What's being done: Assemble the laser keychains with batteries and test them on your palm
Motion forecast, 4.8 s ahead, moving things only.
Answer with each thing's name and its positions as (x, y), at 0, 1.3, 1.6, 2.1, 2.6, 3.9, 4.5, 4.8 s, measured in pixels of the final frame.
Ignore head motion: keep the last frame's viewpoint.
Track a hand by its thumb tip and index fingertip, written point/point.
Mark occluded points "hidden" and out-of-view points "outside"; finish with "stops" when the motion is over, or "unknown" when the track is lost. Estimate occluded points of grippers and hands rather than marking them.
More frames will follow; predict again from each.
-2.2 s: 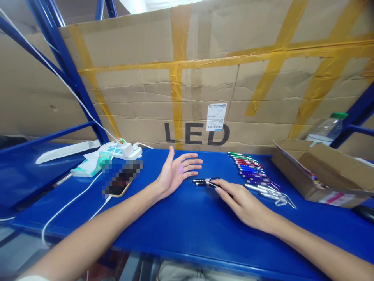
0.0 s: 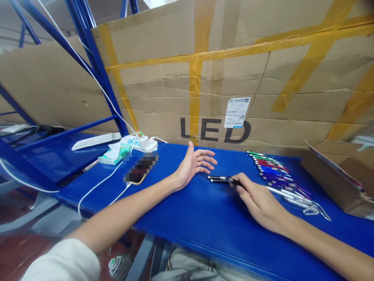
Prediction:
left hand: (191, 139)/(215, 156) (219, 168)/(221, 169) (222, 172)/(222, 172) (221, 173)/(224, 175) (212, 159)/(209, 162) (209, 151)/(212, 159) (187, 140)/(205, 138) (188, 140)/(206, 141)
right hand: (236, 185)/(230, 187) (240, 185)/(236, 192) (234, 182)/(228, 184) (234, 187)/(228, 190) (233, 184)/(226, 185) (233, 183)/(226, 182) (232, 186)/(223, 183) (232, 187)/(223, 184)

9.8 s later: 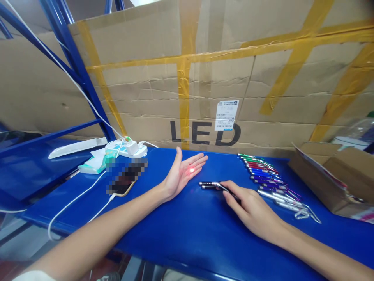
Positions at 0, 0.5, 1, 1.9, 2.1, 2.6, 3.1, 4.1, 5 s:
left hand: (178, 145)/(205, 151) (177, 145)/(205, 150) (178, 143)/(205, 150) (177, 143)/(205, 151) (177, 143)/(205, 152) (175, 142)/(204, 151) (173, 141)/(203, 150) (174, 141)/(204, 151) (210, 173)/(211, 173)
right hand: (224, 188)/(218, 188) (224, 187)/(218, 187) (223, 190)/(215, 187) (223, 191)/(214, 190) (222, 193)/(213, 191) (222, 193)/(213, 190) (223, 194)/(212, 187) (228, 195)/(215, 184) (237, 195)/(227, 193)

